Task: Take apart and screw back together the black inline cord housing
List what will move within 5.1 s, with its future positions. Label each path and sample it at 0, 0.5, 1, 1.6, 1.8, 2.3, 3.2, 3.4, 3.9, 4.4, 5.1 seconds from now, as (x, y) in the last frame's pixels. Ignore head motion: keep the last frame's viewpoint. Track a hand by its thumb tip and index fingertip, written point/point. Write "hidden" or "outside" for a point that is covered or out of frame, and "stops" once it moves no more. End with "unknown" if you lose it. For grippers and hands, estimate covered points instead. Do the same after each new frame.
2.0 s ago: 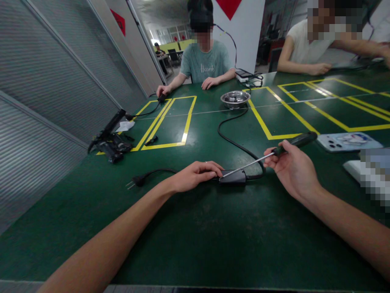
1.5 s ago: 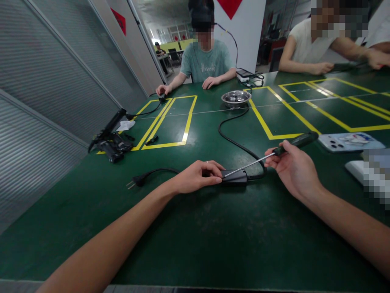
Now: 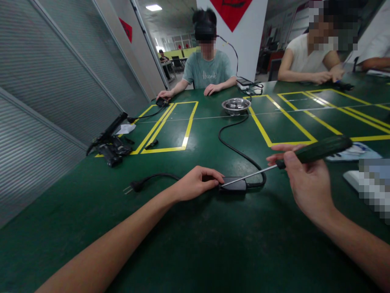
green-handled screwdriver: (282, 164) (276, 158) (280, 161) (278, 159) (280, 160) (276, 156) (290, 160) (292, 160) (290, 159) (299, 162) (299, 162)
black housing top cover: (233, 183) (233, 183) (233, 184) (233, 184) (233, 184) (233, 183) (223, 175) (184, 148) (174, 148) (218, 171) (263, 154)
black housing bottom shell: (233, 190) (233, 190) (233, 191) (233, 191) (233, 191) (232, 191) (224, 182) (186, 153) (175, 153) (176, 158) (177, 157)
black power cord with inline circuit board: (233, 186) (233, 186) (233, 187) (233, 188) (233, 187) (232, 187) (222, 179) (184, 150) (174, 151) stops
left hand: (220, 184)/(225, 186) (221, 184)/(225, 186) (220, 186)/(225, 186) (220, 186)/(224, 187) (220, 186)/(225, 187) (220, 186)/(224, 188) (223, 186)/(227, 170) (188, 156)/(187, 145) (179, 155)/(174, 147) (220, 179)/(214, 164) (181, 158)/(176, 150)
right hand: (287, 153)/(284, 149) (296, 149)/(290, 143) (288, 148)/(286, 147) (287, 154)/(284, 143) (285, 151)/(282, 150) (284, 150)/(281, 147) (279, 153)/(285, 153) (281, 153)/(285, 153) (279, 152)/(285, 146) (233, 187)/(230, 154) (267, 146)/(261, 149)

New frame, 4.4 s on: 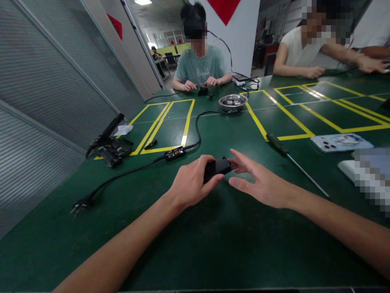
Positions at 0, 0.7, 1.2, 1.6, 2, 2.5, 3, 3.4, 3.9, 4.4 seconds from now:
black housing top cover: (218, 167) (260, 149) (272, 146) (265, 150) (268, 151) stops
black housing bottom shell: (175, 156) (176, 155) (178, 157) (178, 157) (178, 157) (217, 152) (228, 195) (229, 193) (229, 191) (227, 190)
black power cord with inline circuit board: (175, 152) (175, 152) (172, 145) (168, 143) (168, 141) (177, 147) (188, 153) (213, 167) (227, 184) (227, 185)
left hand: (220, 175)/(213, 161) (180, 157)/(175, 149) (179, 146)/(172, 143) (175, 143)/(165, 138) (175, 142)/(168, 137) (186, 151)/(180, 142) (195, 156)/(190, 150) (220, 174)/(215, 162) (227, 202)/(233, 176) (226, 195)/(231, 178)
right hand: (232, 181)/(228, 150) (264, 141)/(258, 144) (276, 137)/(267, 139) (258, 150)/(260, 138) (195, 165)/(191, 162) (218, 154)/(213, 152) (228, 209)/(219, 191) (243, 180)/(238, 159) (245, 181)/(239, 178) (243, 181)/(240, 183)

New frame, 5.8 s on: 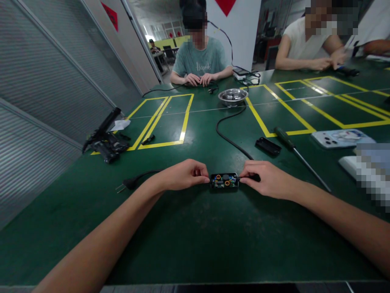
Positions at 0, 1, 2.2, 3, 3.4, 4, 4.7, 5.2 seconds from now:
green-handled screwdriver: (295, 150) (295, 150) (295, 150) (295, 150) (295, 150) (295, 148) (298, 132) (322, 126)
black housing top cover: (268, 146) (266, 147) (250, 158) (231, 174) (224, 177) (227, 177) stops
left hand: (211, 181)/(207, 183) (220, 193)/(218, 176) (212, 182)/(211, 180) (210, 184)/(210, 183) (210, 183)/(210, 182) (237, 192)/(239, 167) (236, 191)/(241, 169) (234, 190)/(241, 184)
right hand: (243, 181)/(241, 181) (266, 152)/(266, 142) (254, 161)/(250, 141) (239, 185)/(227, 163) (235, 187)/(226, 177) (279, 135)/(284, 133) (304, 115)/(294, 119) (319, 114)/(324, 113)

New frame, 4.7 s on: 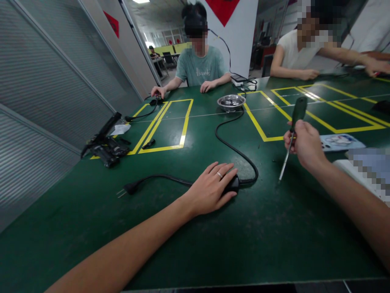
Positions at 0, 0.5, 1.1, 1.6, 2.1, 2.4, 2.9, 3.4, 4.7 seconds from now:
green-handled screwdriver: (292, 137) (314, 131) (306, 133) (305, 138) (299, 141) (297, 142) (296, 142) (294, 142) (287, 139)
small black screw: (259, 146) (259, 146) (259, 148) (242, 170) (236, 177) (236, 177) (237, 176) (237, 177) hidden
left hand: (236, 194)/(239, 172) (233, 194)/(240, 187) (232, 193)/(239, 186) (232, 192)/(239, 185) (232, 191)/(239, 184) (232, 191)/(239, 184) (233, 190)/(238, 179) stops
right hand: (298, 121)/(289, 125) (311, 120)/(315, 119) (294, 127)/(296, 125) (302, 127)/(298, 134) (298, 130)/(292, 138) (295, 131)/(290, 138) (292, 132)/(288, 139) (292, 136)/(286, 133) (298, 131)/(288, 132)

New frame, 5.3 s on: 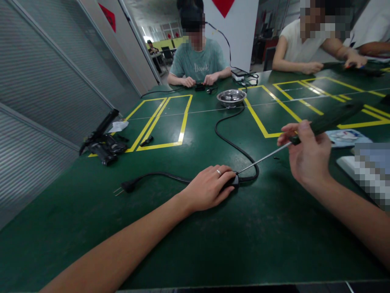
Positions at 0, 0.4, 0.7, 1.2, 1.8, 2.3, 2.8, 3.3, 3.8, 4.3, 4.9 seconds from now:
green-handled screwdriver: (296, 140) (291, 135) (298, 136) (332, 126) (293, 136) (270, 149) (271, 147) (272, 147) (271, 147) (273, 151) (273, 151)
small black screw: (276, 158) (276, 158) (276, 158) (277, 157) (235, 174) (216, 180) (217, 180) hidden hidden hidden hidden
left hand: (233, 189)/(236, 177) (237, 195)/(237, 177) (235, 194)/(237, 177) (216, 188)/(220, 172) (218, 191)/(222, 176) (215, 175)/(220, 180) (215, 173)/(219, 180) (217, 179)/(218, 181) stops
right hand: (305, 123)/(296, 128) (307, 123)/(296, 124) (306, 124)/(300, 127) (338, 113)/(334, 110) (303, 120)/(292, 125) (275, 139)/(269, 143) (277, 137)/(271, 142) (277, 137)/(270, 141) (275, 144)/(269, 144) (281, 141)/(271, 142) (277, 141)/(270, 141)

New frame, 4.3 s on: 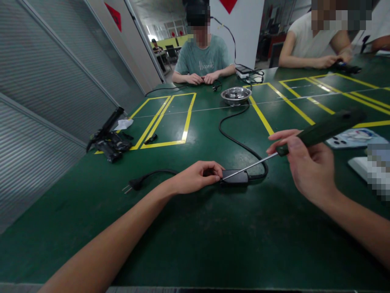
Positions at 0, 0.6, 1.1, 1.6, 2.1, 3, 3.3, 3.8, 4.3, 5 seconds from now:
green-handled screwdriver: (282, 151) (282, 151) (283, 149) (284, 148) (281, 147) (287, 157) (288, 157) (286, 160) stops
black housing top cover: (234, 176) (234, 176) (235, 176) (235, 176) (235, 176) (232, 172) (197, 141) (187, 144) (187, 144) (227, 166)
black housing bottom shell: (234, 183) (235, 183) (235, 183) (236, 183) (236, 183) (234, 181) (199, 147) (189, 149) stops
black power cord with inline circuit board: (234, 179) (235, 179) (235, 179) (236, 179) (236, 179) (233, 175) (197, 143) (187, 146) stops
left hand: (221, 179)/(223, 181) (222, 178)/(223, 180) (222, 179)/(223, 180) (222, 178)/(223, 180) (221, 177)/(223, 179) (228, 184)/(234, 165) (196, 153)/(198, 137) (189, 152)/(189, 141) (189, 152)/(188, 141) (232, 177)/(233, 160)
right hand: (291, 140)/(280, 140) (286, 140)/(279, 140) (286, 142)/(282, 138) (282, 145)/(280, 135) (283, 146)/(279, 138) (275, 145)/(283, 136) (278, 150)/(286, 149) unknown

